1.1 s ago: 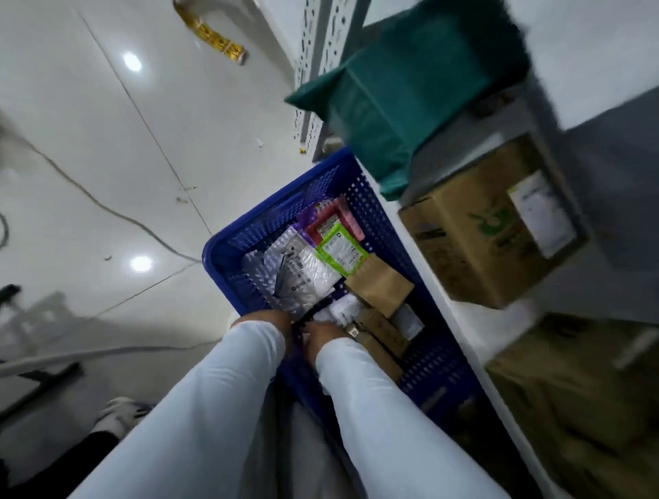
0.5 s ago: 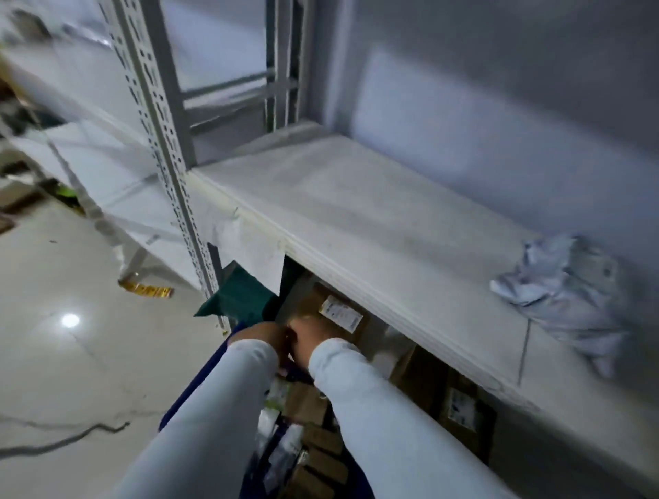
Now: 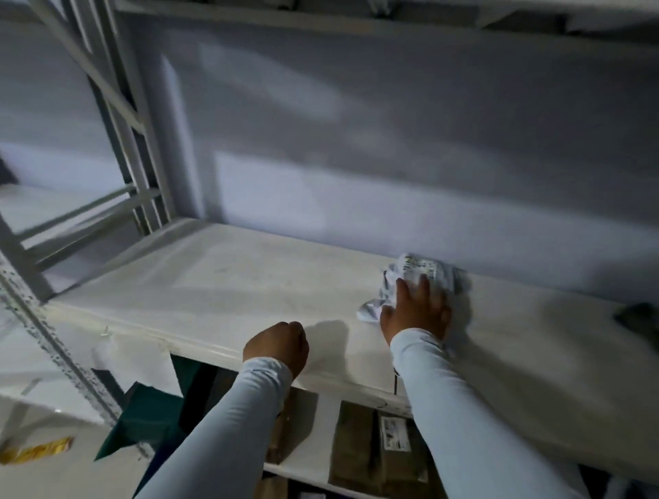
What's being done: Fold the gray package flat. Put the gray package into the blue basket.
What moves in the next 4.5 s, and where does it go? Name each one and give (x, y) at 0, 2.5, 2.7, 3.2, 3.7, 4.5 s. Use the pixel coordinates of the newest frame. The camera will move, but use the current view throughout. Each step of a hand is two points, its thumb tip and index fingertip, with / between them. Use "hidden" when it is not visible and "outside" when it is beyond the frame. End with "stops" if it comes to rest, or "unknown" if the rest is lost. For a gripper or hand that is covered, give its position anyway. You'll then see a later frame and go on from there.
gray plastic mailer package with white label: (414, 293) (217, 371) (140, 426) outside outside outside
left hand: (301, 332)/(298, 340) (170, 346)/(170, 355) (94, 412)/(93, 423) outside outside outside
right hand: (384, 309)/(403, 282) (288, 318)/(300, 300) (180, 377)/(201, 347) outside outside outside

